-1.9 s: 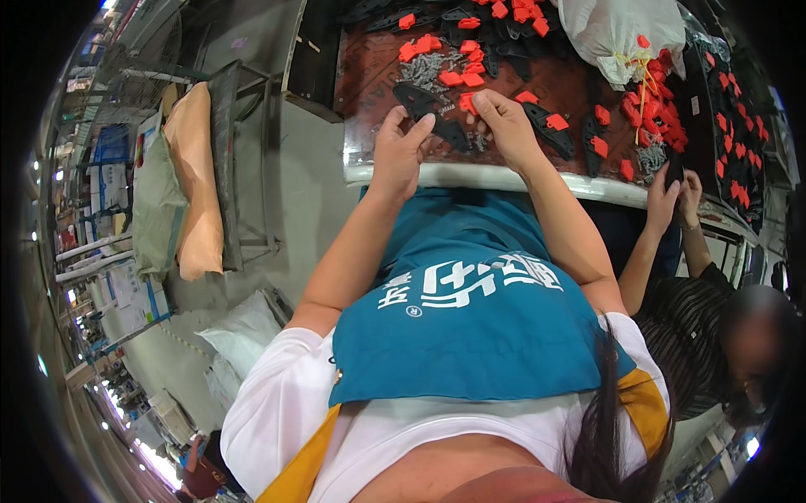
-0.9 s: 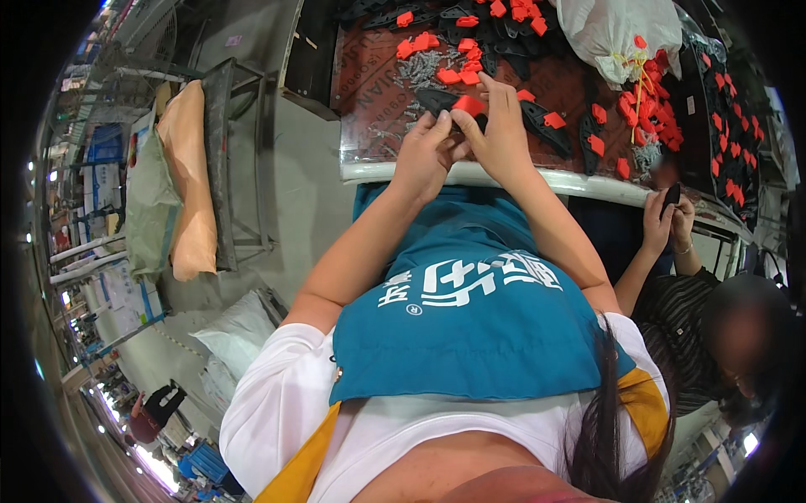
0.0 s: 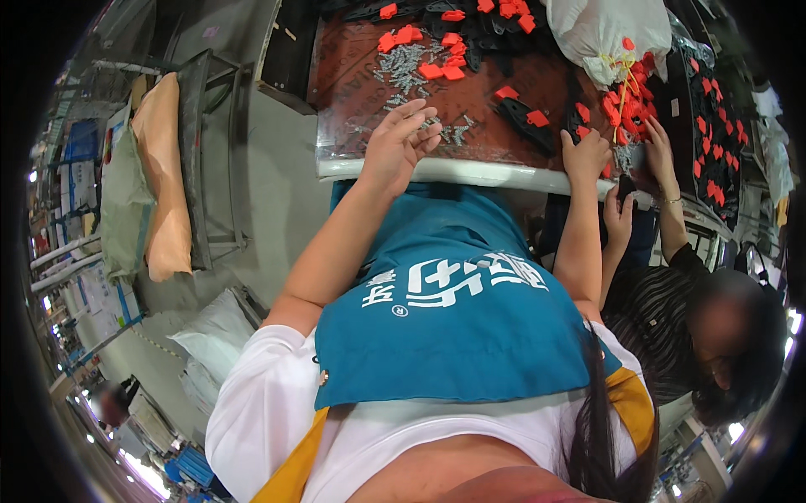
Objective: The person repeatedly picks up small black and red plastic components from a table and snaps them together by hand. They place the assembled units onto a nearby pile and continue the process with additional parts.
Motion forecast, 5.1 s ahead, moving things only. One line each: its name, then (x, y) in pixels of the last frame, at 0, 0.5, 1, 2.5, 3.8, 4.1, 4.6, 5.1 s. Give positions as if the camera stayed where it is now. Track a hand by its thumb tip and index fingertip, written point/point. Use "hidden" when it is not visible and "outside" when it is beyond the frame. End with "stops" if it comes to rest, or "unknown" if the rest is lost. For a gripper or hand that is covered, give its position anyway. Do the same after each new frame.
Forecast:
black plastic plate: hidden hidden (448, 72) (419, 121) (432, 108) (433, 106) (412, 111) (406, 108)
red plastic clip: (506, 93) (506, 93) (506, 93) (506, 93) (506, 93) (506, 93) (475, 86) (429, 79)
left hand: (416, 116)/(421, 104) (396, 116)/(400, 107) (413, 108)/(419, 103) (426, 110)/(427, 97) (422, 98)/(422, 75) (426, 101)/(427, 79) (405, 105)/(396, 80) (394, 99)/(380, 76)
right hand: (566, 130)/(594, 127) (473, 66)/(491, 60) (462, 106)/(470, 100) (444, 98)/(436, 97) (449, 100)/(444, 98) (448, 99)/(443, 100) (496, 86)/(505, 73) (440, 82)/(431, 67)

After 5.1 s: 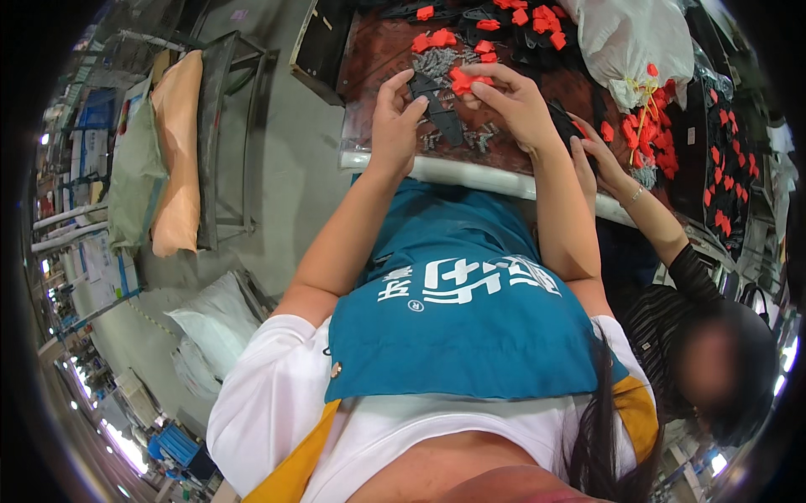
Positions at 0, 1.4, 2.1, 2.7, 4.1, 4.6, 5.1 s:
black plastic plate: (437, 108) (460, 101) (455, 95) (463, 106) (475, 126) (465, 136) (467, 119)
red plastic clip: (465, 83) (477, 95) (481, 94) (494, 112) (480, 146) (482, 154) (489, 115)
left hand: (427, 98)/(414, 74) (453, 110)/(459, 103) (445, 100)/(448, 102) (454, 123)/(441, 134) (449, 135)/(453, 136) (442, 152)/(446, 155) (450, 134)/(450, 138)
right hand: (474, 87)/(466, 72) (488, 92)/(488, 86) (476, 98)/(472, 95) (485, 119)/(480, 111) (470, 159)/(488, 140) (469, 170)/(486, 147) (480, 133)/(510, 92)

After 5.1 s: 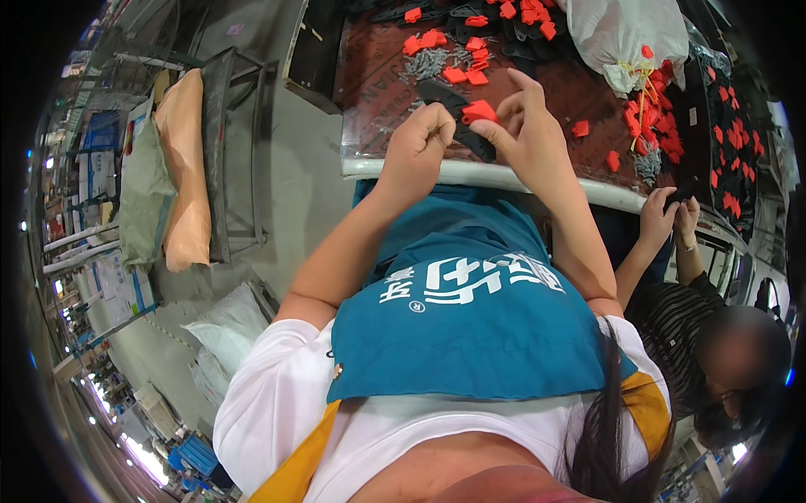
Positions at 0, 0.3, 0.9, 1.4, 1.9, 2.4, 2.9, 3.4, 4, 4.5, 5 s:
black plastic plate: (458, 119) (468, 123) (542, 117) (542, 121) stops
red plastic clip: (479, 113) (480, 119) (550, 123) (552, 125) stops
black plastic plate: hidden hidden hidden (505, 78) (407, 126) (396, 134) (424, 123) (439, 116) (447, 116) (426, 114) (443, 117)
red plastic clip: (581, 128) (581, 128) (581, 128) (581, 128) (581, 128) (581, 128) (581, 128) (581, 128) (581, 128) (578, 130) (497, 107)
small metal spring: hidden hidden hidden hidden hidden hidden (476, 100) (457, 111) stops
left hand: (444, 135)/(444, 139) (463, 134)/(468, 138) (453, 133)/(455, 126) (449, 128)/(454, 124) (405, 119)/(408, 112) (395, 128)/(397, 121) (424, 120)/(427, 114) (438, 117)/(439, 107) (449, 124)/(446, 111) (431, 117)/(428, 110) (446, 114)/(444, 106)
right hand: (474, 132)/(501, 88) (473, 149)/(494, 110) (531, 116)/(554, 102) (509, 102)/(530, 104) (494, 109)/(498, 107) (464, 121)/(466, 117) (475, 101)/(475, 101) (463, 108)/(461, 103) (464, 120)/(463, 117) (584, 128)/(586, 115) (500, 111)/(487, 112)

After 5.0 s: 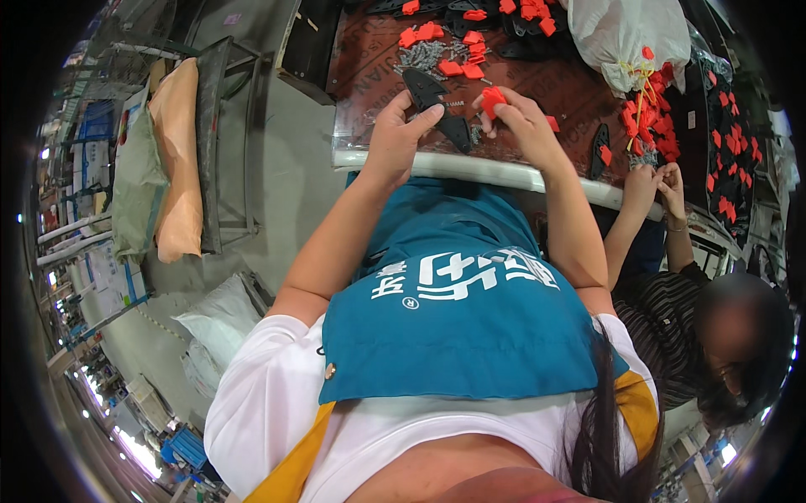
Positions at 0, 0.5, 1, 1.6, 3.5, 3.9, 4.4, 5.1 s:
black plastic plate: (437, 109) (437, 108) (435, 107) (447, 124) hidden hidden hidden hidden
red plastic clip: (492, 101) (476, 105) (475, 106) (460, 125) (555, 128) stops
black plastic plate: hidden hidden hidden hidden (401, 109) (404, 124) (435, 112) (441, 108)
left hand: (440, 107)/(439, 99) (440, 110)/(438, 99) (440, 111)/(439, 100) (448, 127)/(453, 115) (398, 104)/(403, 99) (399, 118)/(407, 111) (437, 116)/(437, 104) (441, 111)/(444, 100)
right hand: (495, 105)/(482, 106) (486, 106)/(477, 108) (482, 113)/(481, 107) (467, 129)/(470, 118) (487, 106)/(490, 93) (476, 116)/(482, 112) (463, 109)/(458, 100) (463, 109)/(461, 101)

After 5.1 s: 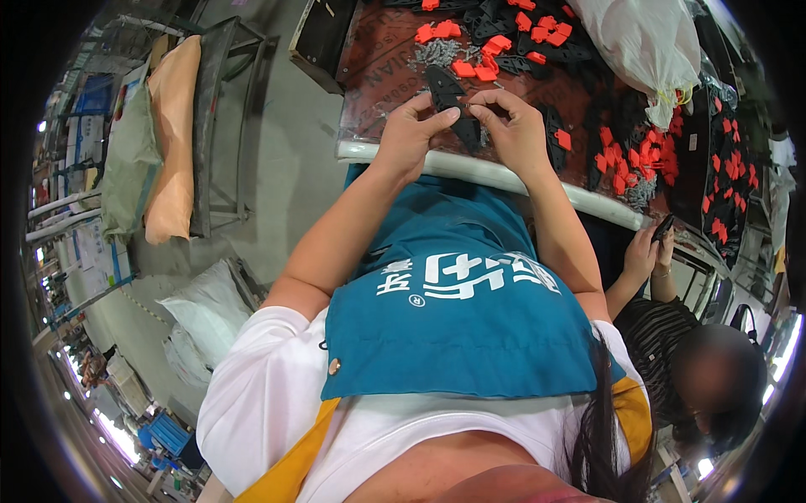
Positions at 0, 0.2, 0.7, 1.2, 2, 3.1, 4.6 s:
black plastic plate: (453, 108) (454, 107) (417, 110) (426, 104) (437, 102) (474, 104) hidden
red plastic clip: (463, 68) (463, 68) (461, 68) (472, 93) (460, 101) (484, 105) hidden
left hand: (454, 111)/(457, 100) (457, 113)/(458, 101) (417, 110)/(417, 103) (430, 104)/(428, 95) (436, 102)/(439, 87) (461, 113)/(468, 102) (419, 109)/(424, 109)
right hand: (475, 111)/(474, 103) (474, 111)/(474, 103) (470, 72)/(465, 60) (474, 98)/(474, 90) (463, 102)/(462, 98) (471, 126)/(494, 104) (502, 96)/(504, 91)

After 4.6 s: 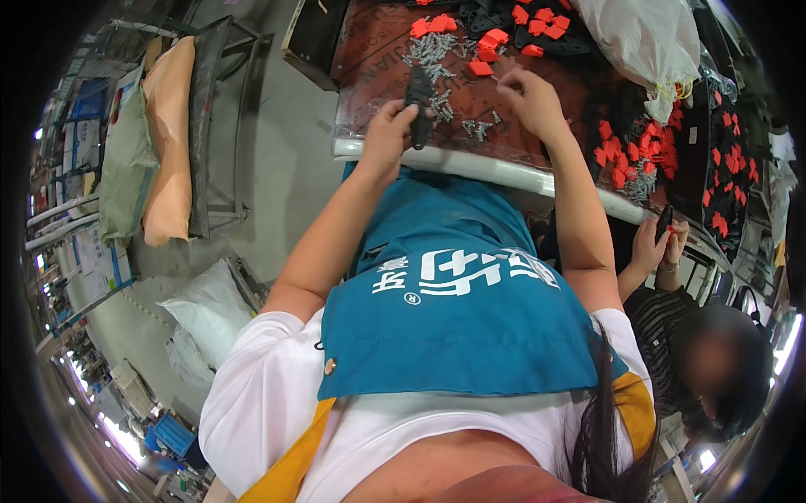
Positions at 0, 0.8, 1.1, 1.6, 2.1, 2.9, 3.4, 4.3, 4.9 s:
black plastic plate: (418, 106) (407, 116) (408, 114) (422, 112) (441, 111) (443, 107) (443, 102) (415, 97) (433, 101)
red plastic clip: (481, 68) (481, 68) (481, 68) (481, 68) (481, 68) (481, 68) (481, 68) (475, 66) (478, 95)
small metal spring: hidden hidden hidden (465, 123) (458, 109) (457, 105) (454, 105) hidden hidden
left hand: (414, 106)/(420, 105) (403, 115)/(407, 116) (403, 114)/(406, 113) (418, 114)/(422, 114) (439, 115)/(438, 109) (440, 113)/(440, 105) (444, 114)/(444, 104) (413, 98)/(410, 97) (438, 106)/(432, 100)
right hand: (499, 91)/(501, 85) (477, 122)/(473, 114) (472, 121)/(470, 113) (473, 115)/(475, 116) (469, 109)/(468, 107) (469, 105)/(463, 104) (469, 103)/(465, 99) (475, 73)/(479, 57) (493, 87)/(473, 83)

